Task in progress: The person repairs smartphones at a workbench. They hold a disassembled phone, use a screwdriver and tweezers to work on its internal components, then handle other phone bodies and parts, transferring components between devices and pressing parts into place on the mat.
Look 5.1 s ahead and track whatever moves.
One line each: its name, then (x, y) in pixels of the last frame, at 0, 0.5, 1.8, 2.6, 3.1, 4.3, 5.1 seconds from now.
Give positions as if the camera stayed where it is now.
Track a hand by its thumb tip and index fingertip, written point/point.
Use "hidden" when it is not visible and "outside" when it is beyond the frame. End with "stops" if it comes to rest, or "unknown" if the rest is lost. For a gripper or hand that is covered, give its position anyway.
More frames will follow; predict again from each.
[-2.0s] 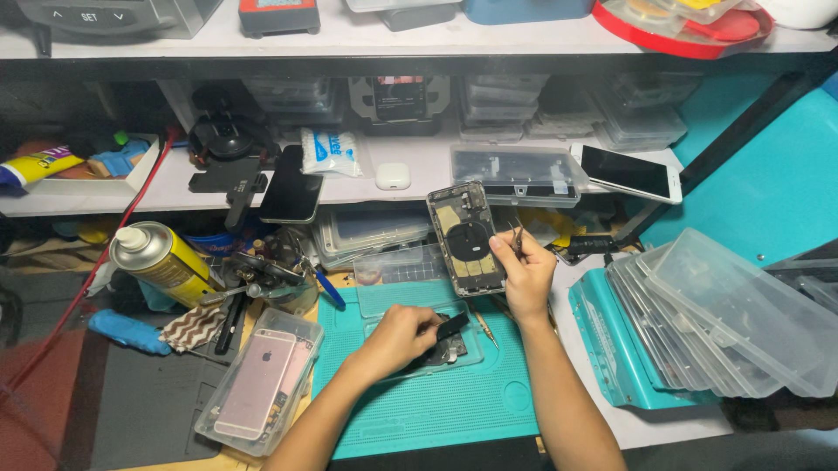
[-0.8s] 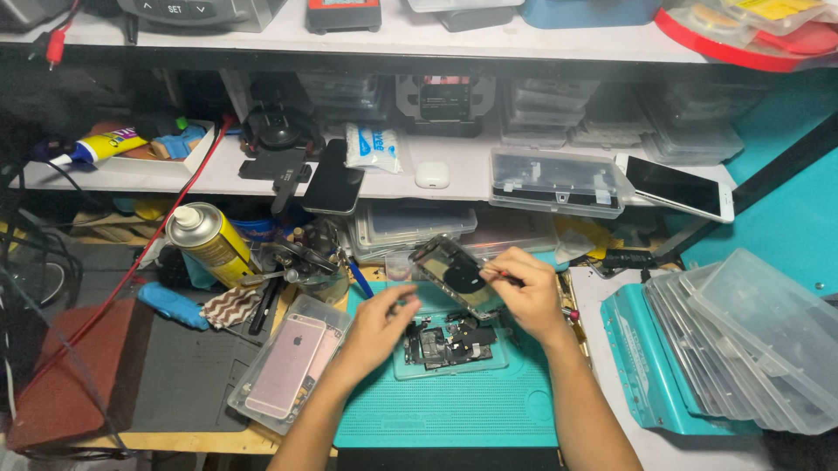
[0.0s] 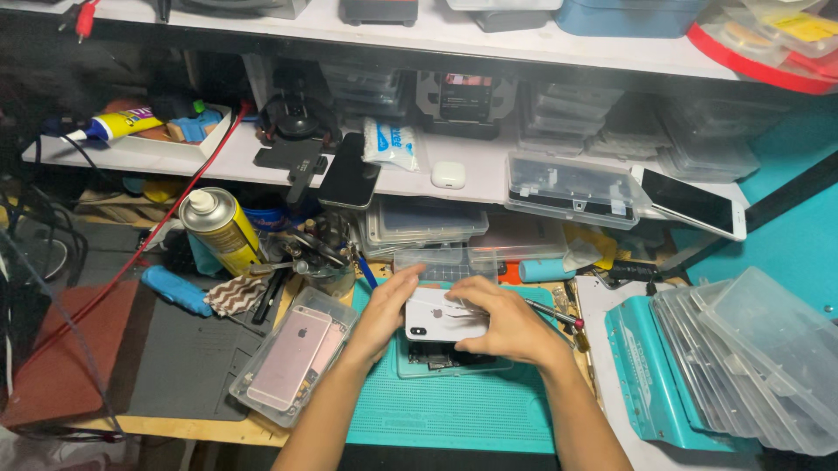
white iPhone housing: (445, 318) (437, 340) (454, 346) (454, 344) (452, 345) (462, 343) (457, 321)
metal tweezers: (461, 309) (447, 330) (501, 291) (493, 299) (507, 285) (492, 310) (526, 302)
left hand: (411, 284)/(424, 270) (409, 288)/(411, 277) (447, 364)/(448, 336) (420, 322)/(426, 314) (411, 303)/(407, 283) (462, 372)/(462, 331) (447, 328)/(442, 318)
right hand: (462, 351)/(449, 299) (457, 371)/(438, 327) (489, 302)/(494, 295) (487, 314)/(498, 314) (499, 291)/(505, 293) (485, 322)/(503, 324) (509, 313)/(519, 335)

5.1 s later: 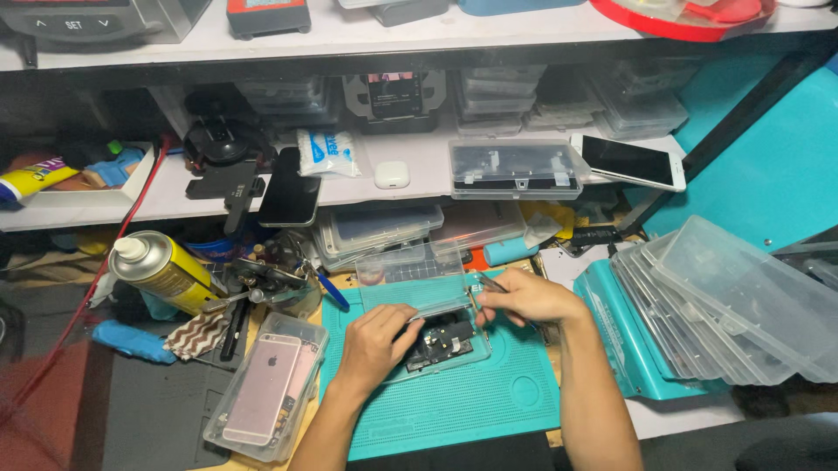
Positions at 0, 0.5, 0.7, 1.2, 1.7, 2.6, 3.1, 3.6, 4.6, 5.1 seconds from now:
white iPhone housing: (426, 315) (428, 301) (427, 301) (424, 323) (432, 332) (428, 342) (428, 342) (428, 342) (408, 335) (236, 376)
clear hinged plastic box: (429, 336) (429, 336) (429, 336) (429, 336) (429, 336) (424, 333) (432, 343) (436, 345) (412, 338) (244, 384)
metal tweezers: (491, 284) (464, 307) (461, 307) (492, 269) (470, 278) (492, 242) (462, 294) (460, 296) (465, 271) (423, 282)
left hand: (418, 323)/(412, 315) (408, 308)/(403, 301) (407, 308)/(402, 301) (420, 340)/(414, 323) (420, 336)/(412, 325) (373, 297)/(339, 265) (429, 361)/(407, 354) (439, 388)/(416, 363) (417, 382)/(391, 358) (284, 394)/(237, 391)
right hand: (477, 297)/(490, 316) (461, 321)/(480, 334) (456, 322)/(472, 337) (473, 286)/(480, 307) (459, 290)/(471, 306) (478, 242)/(470, 251) (459, 326)/(463, 308) (462, 332)/(469, 311) (448, 284)/(468, 286) (411, 284)/(426, 296)

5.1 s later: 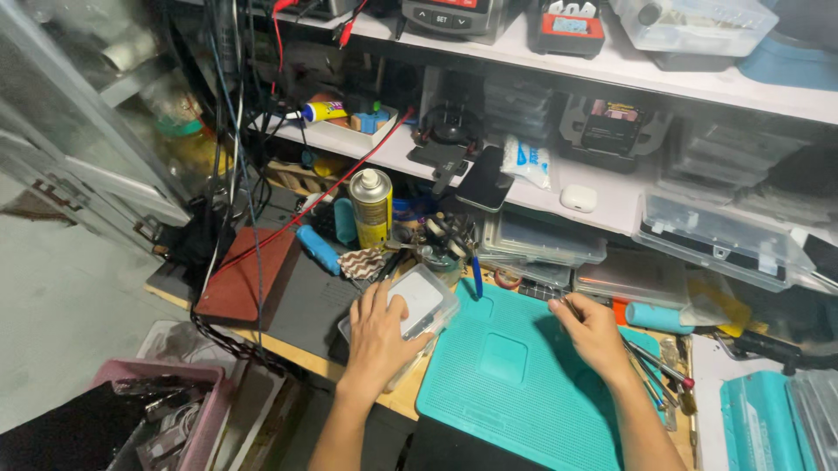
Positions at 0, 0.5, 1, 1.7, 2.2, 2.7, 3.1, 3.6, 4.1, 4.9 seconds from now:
clear hinged plastic box: (550, 241) (551, 246) (567, 263) (569, 295) (544, 278) (548, 287) (562, 346) (553, 337) stops
dark smartphone body: hidden hidden hidden (570, 298) (542, 281) (548, 290) (562, 347) (551, 344) (553, 337) (554, 318)
dark navy phone back cover: (550, 238) (555, 245) (571, 264) (568, 296) (543, 279) (547, 288) (563, 347) (552, 342) (554, 335) (555, 315)
metal tweezers: (566, 306) (628, 292) (650, 294) (639, 289) (561, 315) (574, 321) (642, 308) (633, 300) (601, 303) (641, 300)
left hand: (432, 335)/(404, 315) (554, 284)/(543, 239) (578, 298)/(560, 236) (557, 335)/(552, 261) (545, 318)/(515, 244) (545, 330)/(523, 252) (537, 373)/(561, 309) (525, 290)/(528, 271) (546, 348)/(545, 314) (544, 311)/(543, 305)
right hand: (554, 303)/(562, 319) (614, 289)/(602, 285) (637, 287)/(621, 284) (630, 287)/(609, 294) (543, 310)/(552, 324) (563, 307)/(572, 331) (629, 288)/(622, 311) (614, 290)/(605, 302) (585, 301)/(590, 282) (626, 290)/(619, 297)

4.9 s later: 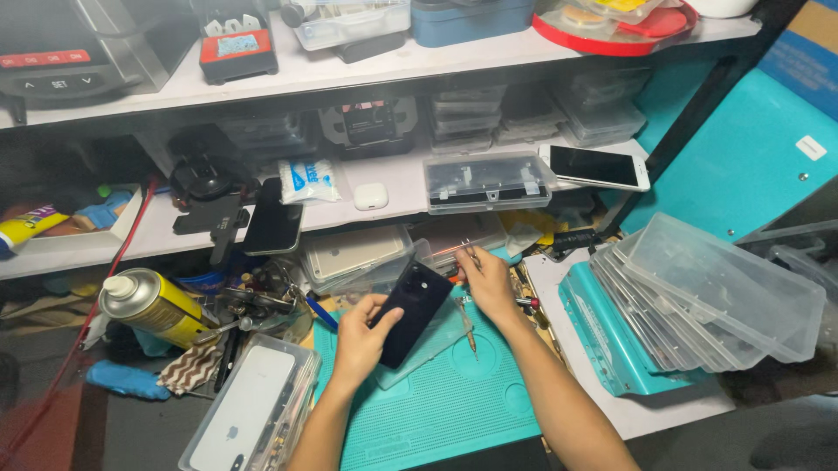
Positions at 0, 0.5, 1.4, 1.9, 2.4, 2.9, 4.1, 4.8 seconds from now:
dark smartphone body: (409, 315) (378, 288) (384, 288) (365, 286) (365, 293) (330, 289) (335, 289) (305, 298)
dark navy phone back cover: (409, 313) (378, 285) (383, 286) (364, 284) (366, 290) (330, 284) (337, 278) (415, 292)
metal tweezers: (473, 256) (439, 295) (441, 292) (453, 277) (391, 265) stops
left hand: (399, 313)/(397, 307) (368, 294)/(372, 273) (347, 284)/(399, 271) (333, 288)/(382, 270) (379, 301)/(361, 265) (346, 291)/(319, 257) (350, 292)/(326, 263) (294, 297)/(327, 271)
right hand: (457, 254)/(457, 262) (422, 298)/(423, 289) (420, 317)/(427, 312) (431, 283)/(432, 281) (428, 282)/(418, 251) (401, 316)/(388, 293) (412, 295)/(407, 283) (480, 274)/(471, 274)

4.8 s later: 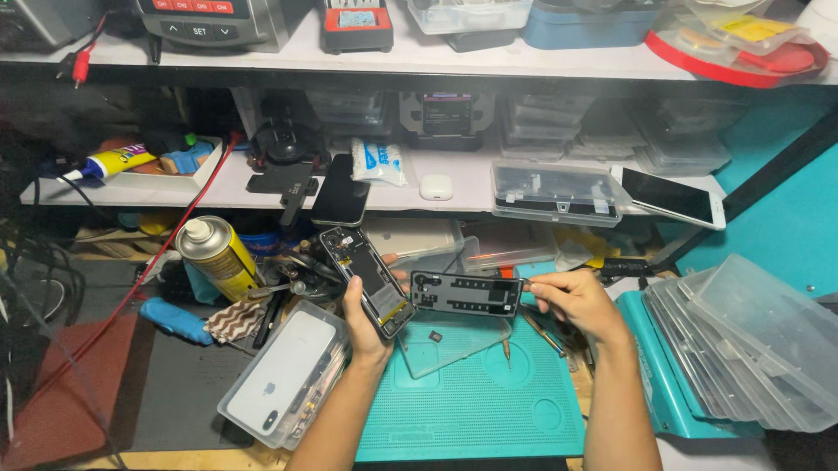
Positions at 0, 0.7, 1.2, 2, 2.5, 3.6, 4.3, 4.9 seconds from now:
dark smartphone body: (368, 280) (370, 285) (382, 286) (385, 285) (382, 284) (371, 272) (377, 273) (393, 282)
dark navy phone back cover: (466, 294) (446, 277) (443, 301) (441, 325) (437, 330) (441, 282) (436, 272) (449, 267)
left hand: (356, 277)/(388, 257) (354, 283)/(384, 258) (368, 283)/(398, 264) (372, 281)/(405, 266) (369, 280)/(396, 262) (354, 265)/(383, 242) (361, 268)/(390, 242) (376, 281)/(409, 249)
right hand: (535, 288)/(525, 287) (502, 277)/(495, 270) (490, 266)/(486, 253) (476, 334)/(458, 294) (471, 335)/(460, 294) (467, 264)/(468, 255) (463, 262)/(464, 249) (480, 272)/(479, 258)

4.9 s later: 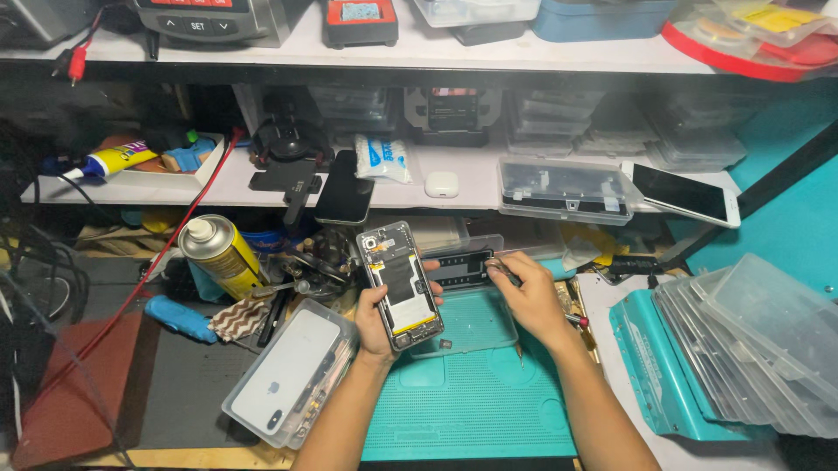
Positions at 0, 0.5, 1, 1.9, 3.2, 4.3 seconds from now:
clear hinged plastic box: (462, 323) (462, 323) (462, 323) (462, 323) (462, 323) (488, 336)
dark smartphone body: (399, 285) (384, 279) (394, 288) (426, 285) (471, 326) (497, 341)
dark navy phone back cover: (457, 270) (446, 274) (461, 267) (445, 310) hidden hidden
left hand: (382, 285)/(416, 251) (378, 283)/(392, 247) (381, 283)/(407, 266) (435, 299)/(437, 270) (477, 355)/(481, 298) (513, 382)/(510, 357)
right hand: (489, 274)/(488, 260) (467, 276)/(473, 256) (481, 298)/(496, 294) (437, 330)/(442, 297) (536, 259)/(525, 261) (514, 336)/(523, 327)

